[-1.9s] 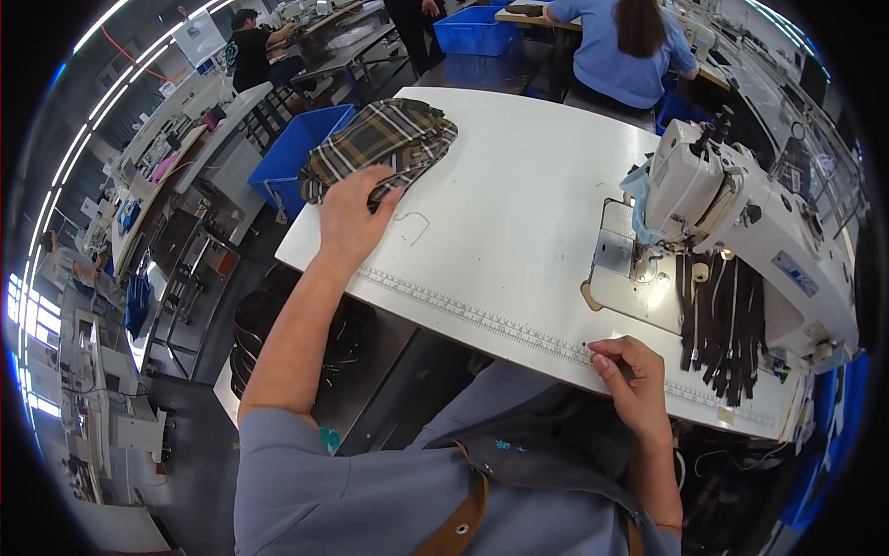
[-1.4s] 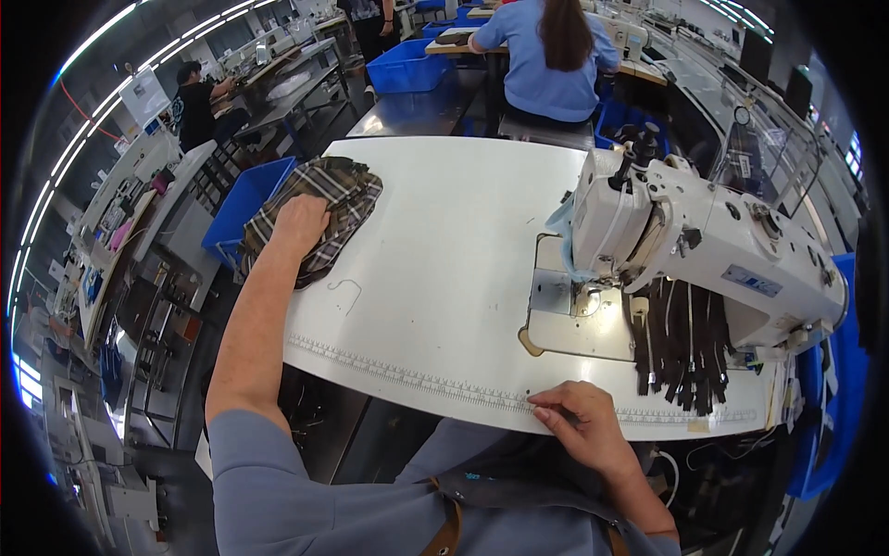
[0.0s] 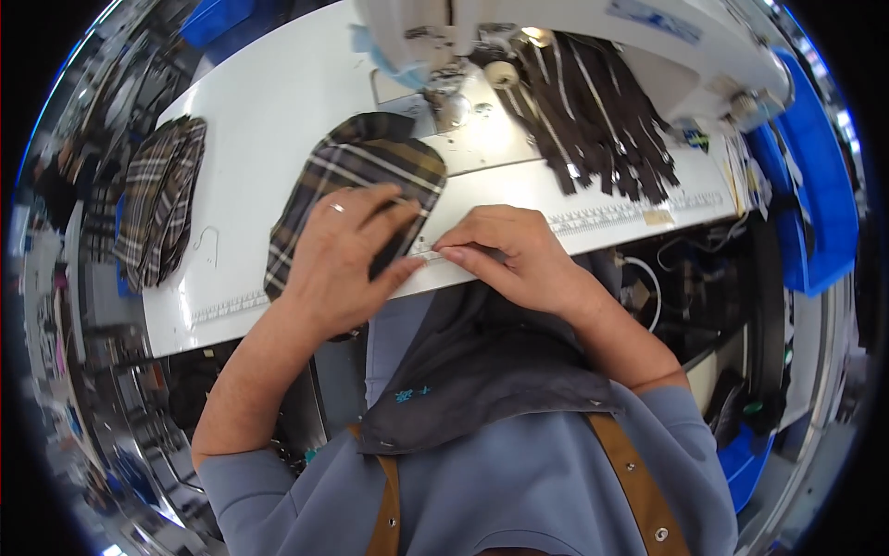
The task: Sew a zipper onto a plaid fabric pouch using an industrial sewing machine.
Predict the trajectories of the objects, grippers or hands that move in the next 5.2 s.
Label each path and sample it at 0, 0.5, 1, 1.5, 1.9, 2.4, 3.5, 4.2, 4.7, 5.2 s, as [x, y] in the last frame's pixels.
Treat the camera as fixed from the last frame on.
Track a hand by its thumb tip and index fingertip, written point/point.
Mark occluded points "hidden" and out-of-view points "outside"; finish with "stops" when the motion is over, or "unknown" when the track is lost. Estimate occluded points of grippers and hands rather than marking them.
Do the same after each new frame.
plaid fabric pouch panel: [356, 215] [361, 224] [336, 221] [324, 188] [321, 193] [321, 193] [321, 193] [321, 193] [328, 193] [355, 272]
brown zipper with metal teeth: hidden hidden hidden [565, 131] [581, 136] [485, 255] [487, 249] [460, 286] [532, 253] [519, 224]
left hand: [414, 266]/[409, 199] [423, 236]/[415, 149] [385, 226]/[370, 148] [378, 219]/[376, 150] [490, 277]/[488, 216] [500, 193]/[492, 162] [488, 270]/[482, 209] [452, 275]/[448, 259] [329, 132]/[311, 96] [378, 184]/[371, 171]
right hand: [452, 257]/[445, 248] [442, 250]/[437, 196] [510, 232]/[508, 196] [551, 151]/[573, 141] [588, 152]/[600, 153] [562, 338]/[561, 313] [493, 240]/[490, 282] [476, 303]/[469, 303] [522, 239]/[509, 246] [501, 199]/[494, 207]

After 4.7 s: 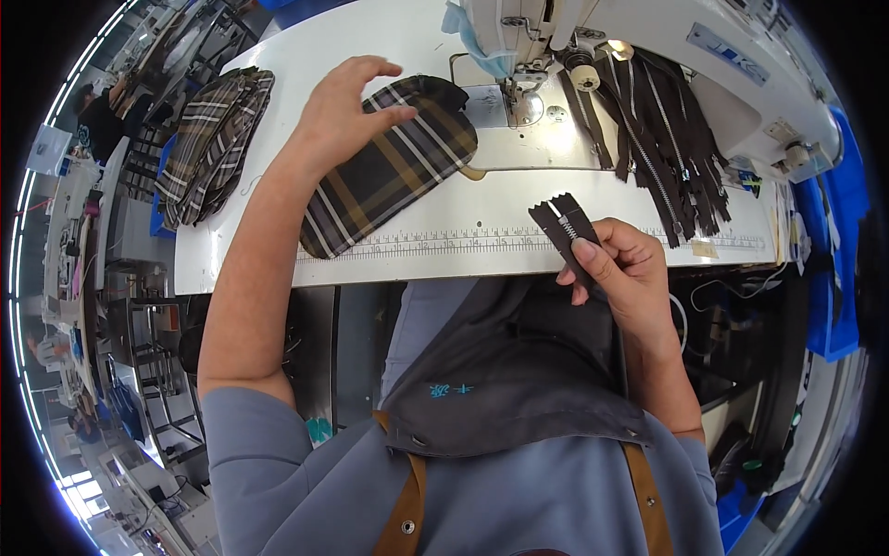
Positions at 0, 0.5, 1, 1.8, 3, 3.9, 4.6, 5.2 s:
plaid fabric pouch panel: [389, 164] [403, 246] [445, 253] [448, 252] [452, 252] [465, 237] [467, 235] [428, 233]
brown zipper with metal teeth: [586, 257] [577, 226] [564, 209] [558, 210] [559, 212] [581, 233] [583, 230] [551, 227]
left hand: [402, 104]/[390, 66] [444, 162]/[439, 148] [470, 182]/[474, 159] [479, 188]/[473, 178] [476, 194]/[470, 185] [499, 172]/[487, 163] [506, 165]/[491, 164] [491, 161]/[485, 158]
right hand: [579, 241]/[564, 246] [565, 198]/[555, 206] [517, 198]/[510, 191] [519, 203]/[521, 194] [507, 196]/[519, 197] [524, 161]/[534, 162] [527, 162]/[540, 163] [526, 175]/[512, 162]

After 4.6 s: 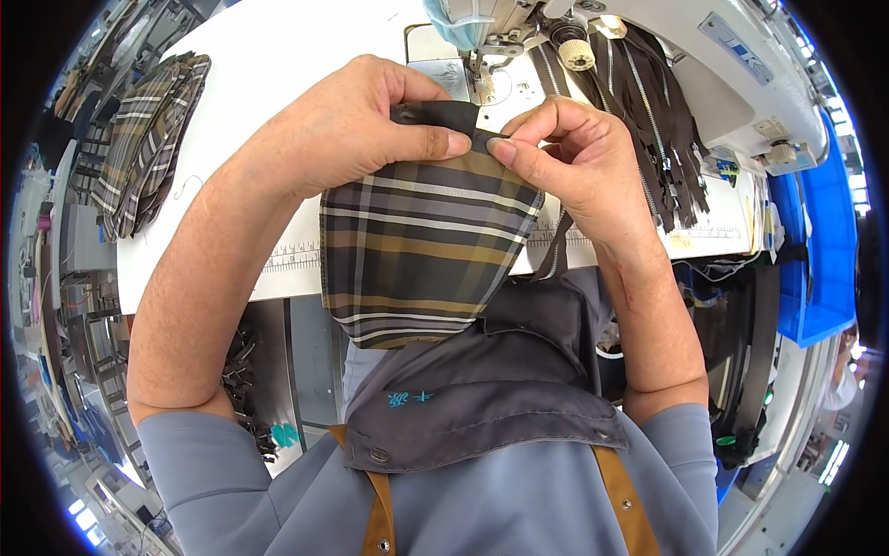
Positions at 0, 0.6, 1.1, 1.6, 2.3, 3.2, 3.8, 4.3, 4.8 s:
plaid fabric pouch panel: [424, 234] [380, 227] [359, 200] [368, 182] [364, 116] [362, 99] stops
brown zipper with metal teeth: [561, 229] [520, 221] [488, 225] [471, 216] [481, 187] [466, 194] [470, 190] [469, 189] [479, 186]
left hand: [472, 153]/[452, 151] [451, 146]/[444, 142] [445, 136]/[435, 131] [431, 95]/[428, 65] [450, 92]/[452, 72] [441, 134]/[472, 97] [453, 120]/[471, 96] stops
right hand: [496, 150]/[511, 150] [492, 162]/[475, 147] [496, 166]/[487, 157] [482, 156]/[474, 143] [497, 117]/[498, 109] [488, 158]/[500, 127] [495, 162]/[488, 126] [499, 162]/[492, 131] [515, 137]/[506, 110]

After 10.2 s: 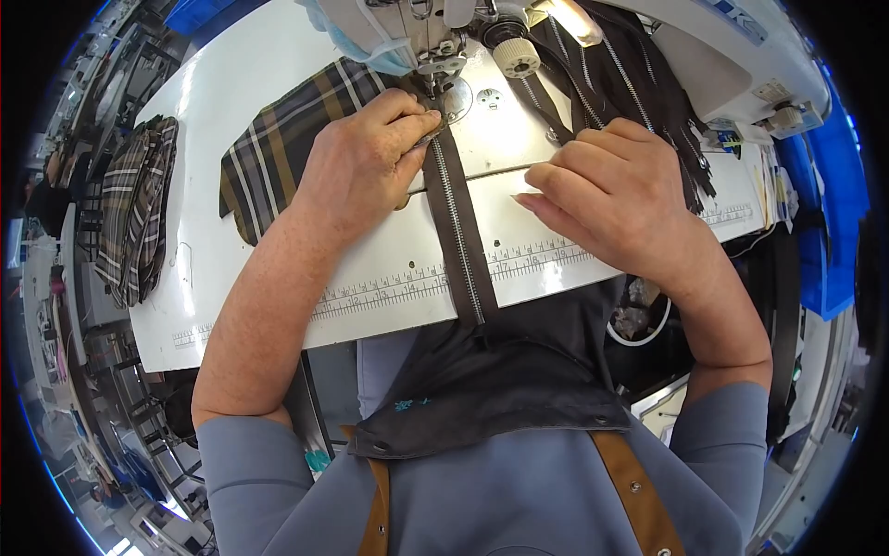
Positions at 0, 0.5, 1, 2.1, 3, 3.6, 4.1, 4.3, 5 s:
plaid fabric pouch panel: [308, 142] [315, 140] [317, 140] [311, 134] [311, 142] [312, 138] [311, 133] [307, 118] [328, 122]
brown zipper with metal teeth: [454, 220] [444, 221] [435, 221] [447, 215] [445, 217] [447, 216] [430, 216] stops
left hand: [414, 149]/[434, 119] [413, 149]/[436, 117] [414, 151]/[430, 120] [411, 146]/[431, 114] [414, 144]/[430, 117] [413, 151]/[430, 118] [400, 148]/[428, 114] [385, 146]/[414, 117] [400, 137]/[430, 120]
right hand: [540, 198]/[565, 191] [482, 268]/[472, 222] [467, 207]/[461, 186] [482, 142]/[485, 137] [517, 24]/[505, 39] [478, 190]/[465, 156] [458, 214]/[456, 197] [463, 206]/[469, 192] [464, 221]/[458, 204]

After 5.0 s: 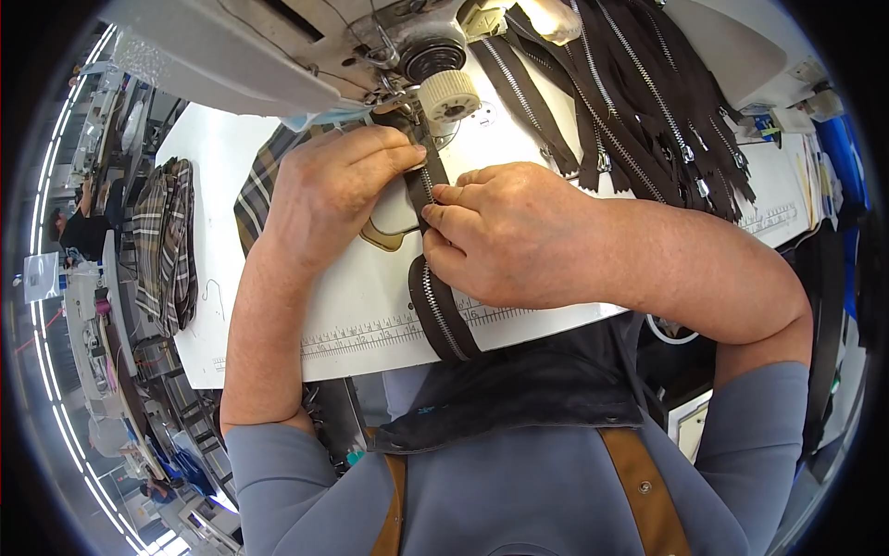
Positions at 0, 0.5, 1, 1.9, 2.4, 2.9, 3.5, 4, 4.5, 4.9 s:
plaid fabric pouch panel: [313, 167] [300, 173] [301, 180] [320, 186] [346, 198] [350, 190] [338, 152] [344, 174] [351, 171] [344, 179]
brown zipper with metal teeth: [431, 243] [424, 250] [417, 245] [427, 250] [438, 267] [449, 265] [451, 89] [374, 270] [429, 258] [429, 267]
left hand: [391, 168]/[417, 147] [391, 163]/[417, 133] [389, 153]/[408, 130] [358, 223]/[378, 175] [359, 266]/[360, 232] [423, 242]/[428, 210] [326, 233]/[368, 184] [365, 210]/[363, 192] [373, 227]/[391, 196] [373, 226]/[393, 192]
right hand: [467, 251]/[459, 234] [456, 224]/[460, 216] [454, 215]/[449, 206] [451, 198]/[431, 183] [463, 234]/[454, 221] [472, 189]/[459, 176] [494, 134]/[447, 101] [453, 341]/[391, 280] [450, 351]/[418, 314] [459, 363]/[437, 333]

